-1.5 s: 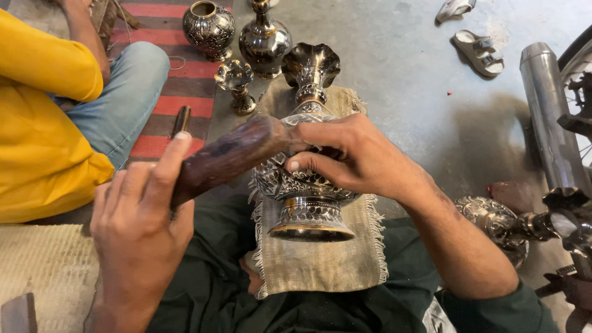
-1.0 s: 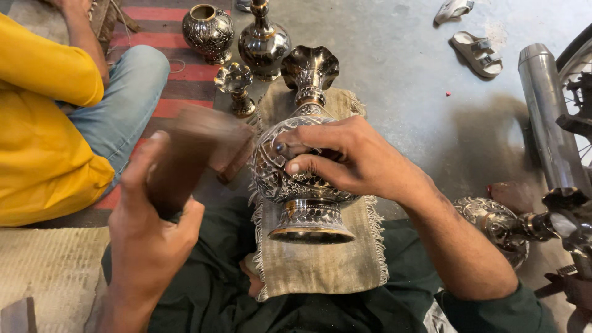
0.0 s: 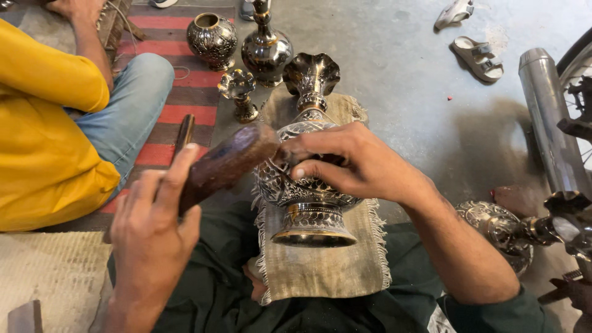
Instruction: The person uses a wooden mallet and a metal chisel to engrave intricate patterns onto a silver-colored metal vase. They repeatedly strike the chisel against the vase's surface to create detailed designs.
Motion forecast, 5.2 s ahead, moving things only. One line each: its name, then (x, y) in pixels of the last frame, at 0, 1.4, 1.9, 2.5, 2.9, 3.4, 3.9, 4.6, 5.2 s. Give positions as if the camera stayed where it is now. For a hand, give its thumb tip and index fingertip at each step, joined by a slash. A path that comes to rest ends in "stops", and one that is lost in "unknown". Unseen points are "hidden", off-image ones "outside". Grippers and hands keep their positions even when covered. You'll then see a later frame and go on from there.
dark wooden mallet: (222, 166) (244, 163) (247, 163) (239, 177) (239, 179) (246, 179) (234, 176) (242, 163) (225, 164)
small metal chisel: (281, 156) (325, 173) (317, 172) hidden hidden hidden hidden hidden (323, 166)
left hand: (191, 209)/(188, 155) (186, 213)/(204, 131) (186, 208)/(212, 126) (177, 180)/(226, 127) (173, 185)/(214, 134) (180, 189)/(201, 129) (172, 180)/(202, 130) (174, 165)/(222, 115) (199, 221)/(189, 142)
right hand: (296, 175)/(288, 158) (314, 178)/(320, 157) (308, 178)/(312, 157) (314, 182)/(319, 170) (319, 182)/(316, 171) (317, 182)/(314, 168) (324, 184)/(317, 169) (316, 182)/(319, 164) (315, 173)/(313, 155)

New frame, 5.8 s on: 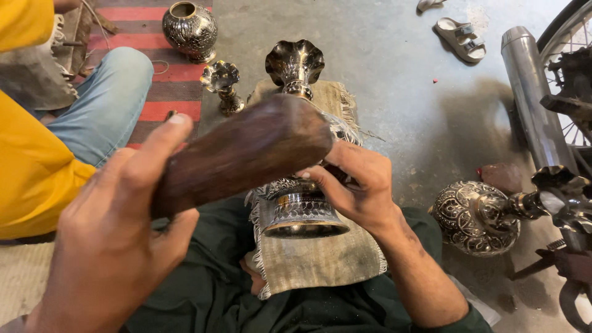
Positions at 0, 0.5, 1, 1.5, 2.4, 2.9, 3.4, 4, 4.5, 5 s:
dark wooden mallet: (239, 154) (226, 176) (235, 177) (223, 174) (237, 145) (194, 144) (229, 140) (250, 154) (231, 164) (239, 160)
left hand: (191, 210)/(178, 130) (163, 180)/(197, 133) (179, 185)/(186, 133) (161, 182)/(189, 141) (171, 191)/(189, 105) (168, 198)/(154, 124) (171, 189)/(182, 111) (185, 185)/(200, 106) (169, 170)/(209, 120) (176, 188)/(203, 112)
right hand: (306, 171)/(306, 154) (309, 169)/(307, 161) (311, 171)/(307, 159) (309, 171)/(305, 159) (301, 165)/(298, 150) (310, 161)/(306, 141) (310, 161)/(310, 142) (307, 165)/(311, 152) stops

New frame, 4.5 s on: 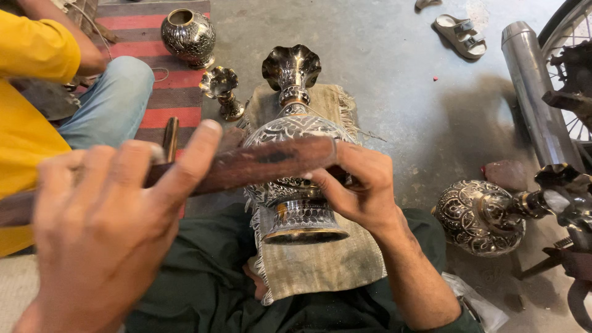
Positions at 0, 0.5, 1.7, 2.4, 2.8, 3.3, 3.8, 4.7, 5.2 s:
dark wooden mallet: (231, 170) (238, 166) (235, 147) (199, 178) (219, 173) (241, 164) (229, 183) (239, 189) (237, 180)
left hand: (169, 178)/(207, 128) (177, 196)/(201, 121) (178, 173)/(190, 98) (195, 232)/(164, 167) (190, 223)/(169, 152) (195, 216)/(178, 141) (163, 190)/(195, 142) (165, 192)/(190, 145) (176, 194)/(178, 142)
right hand: (310, 171)/(309, 159) (314, 172)/(308, 158) (304, 166)/(302, 149) (308, 173)/(303, 156) (305, 175)/(300, 157) (311, 172)/(305, 152) (315, 173)/(308, 157) (311, 174)/(302, 162) (310, 177)/(301, 167)

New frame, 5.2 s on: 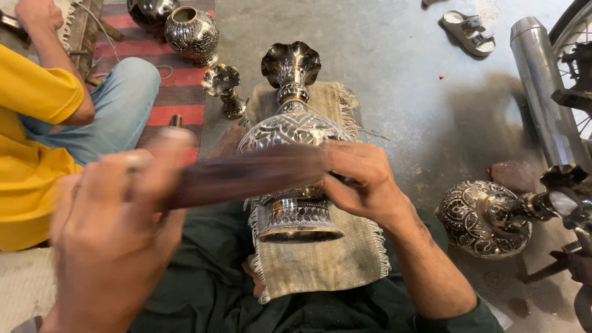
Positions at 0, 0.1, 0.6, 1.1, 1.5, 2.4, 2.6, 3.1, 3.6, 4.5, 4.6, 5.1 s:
dark wooden mallet: (236, 178) (224, 180) (217, 164) (216, 163) (187, 154) (222, 141) (229, 140) (241, 161) (243, 164) (221, 169) (225, 170) (228, 164)
small metal chisel: hidden hidden (306, 167) (316, 153) (326, 139) (309, 152) (308, 152) hidden hidden hidden hidden hidden
left hand: (175, 191)/(175, 139) (155, 177)/(184, 129) (187, 185)/(161, 116) (154, 168)/(187, 120) (169, 208)/(150, 134) (177, 198)/(172, 118) (173, 194)/(177, 116) (183, 187)/(186, 120) (182, 197)/(185, 127) (158, 180)/(185, 129) (179, 182)/(162, 121) (156, 189)/(183, 127)
right hand: (310, 175)/(301, 165) (310, 173)/(301, 162) (304, 176)/(300, 168) (304, 166)/(297, 155) (316, 153)/(308, 135) (305, 164)/(298, 141) (304, 165)/(299, 143) (299, 168)/(296, 153) (305, 170)/(304, 159) (299, 170)/(291, 160) (300, 169)/(292, 157) (301, 169)/(292, 155)

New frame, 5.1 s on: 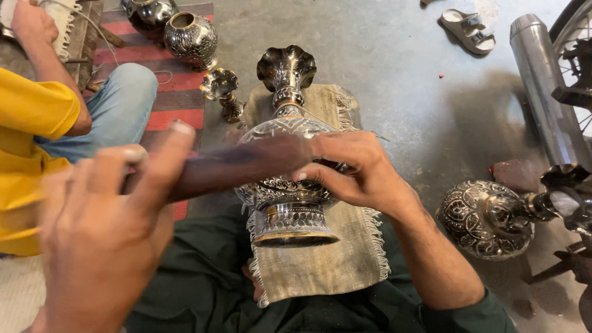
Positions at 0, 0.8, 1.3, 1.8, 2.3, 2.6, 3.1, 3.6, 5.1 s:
dark wooden mallet: (227, 168) (204, 155) (177, 185) (199, 195) (227, 184) (223, 188) (228, 194) (225, 188) (218, 174)
small metal chisel: hidden (297, 152) (295, 155) (296, 166) (298, 166) hidden hidden hidden hidden
left hand: (155, 194)/(180, 132) (147, 177)/(173, 124) (179, 231)/(148, 175) (192, 239)/(159, 186) (183, 210)/(170, 153) (169, 215)/(184, 168) (174, 205)/(174, 165) (183, 215)/(167, 164) (168, 204)/(174, 150)
right hand: (299, 172)/(290, 158) (296, 166)/(287, 143) (300, 174)/(285, 157) (297, 181)/(285, 164) (300, 179)/(291, 159) (301, 177)/(292, 163) (302, 180)/(292, 165) (302, 180)/(291, 172) (294, 174)/(280, 161)

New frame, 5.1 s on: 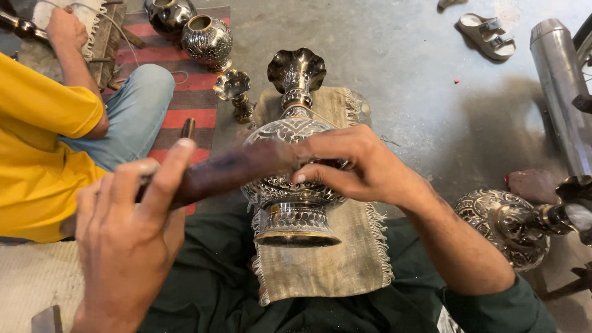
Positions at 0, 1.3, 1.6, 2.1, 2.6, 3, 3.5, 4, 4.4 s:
dark wooden mallet: (227, 173) (228, 135) (233, 131) (249, 137) (230, 151) (223, 148) (232, 147) (237, 121) (215, 135)
small metal chisel: hidden (319, 154) (316, 155) (314, 159) hidden hidden hidden (310, 150) (307, 150)
left hand: (177, 200)/(185, 148) (175, 195)/(184, 112) (184, 180)/(214, 83) (180, 167)/(210, 91) (176, 166)/(207, 103) (175, 167)/(199, 103) (179, 164)/(201, 97) (180, 161)/(198, 75) (163, 156)/(195, 94)
right hand: (301, 176)/(287, 162) (310, 166)/(314, 143) (307, 166)/(311, 140) (304, 168)/(308, 151) (305, 169)/(307, 152) (303, 169)/(302, 154) (302, 169)/(299, 159) (301, 165)/(300, 145) (302, 162)/(300, 141)

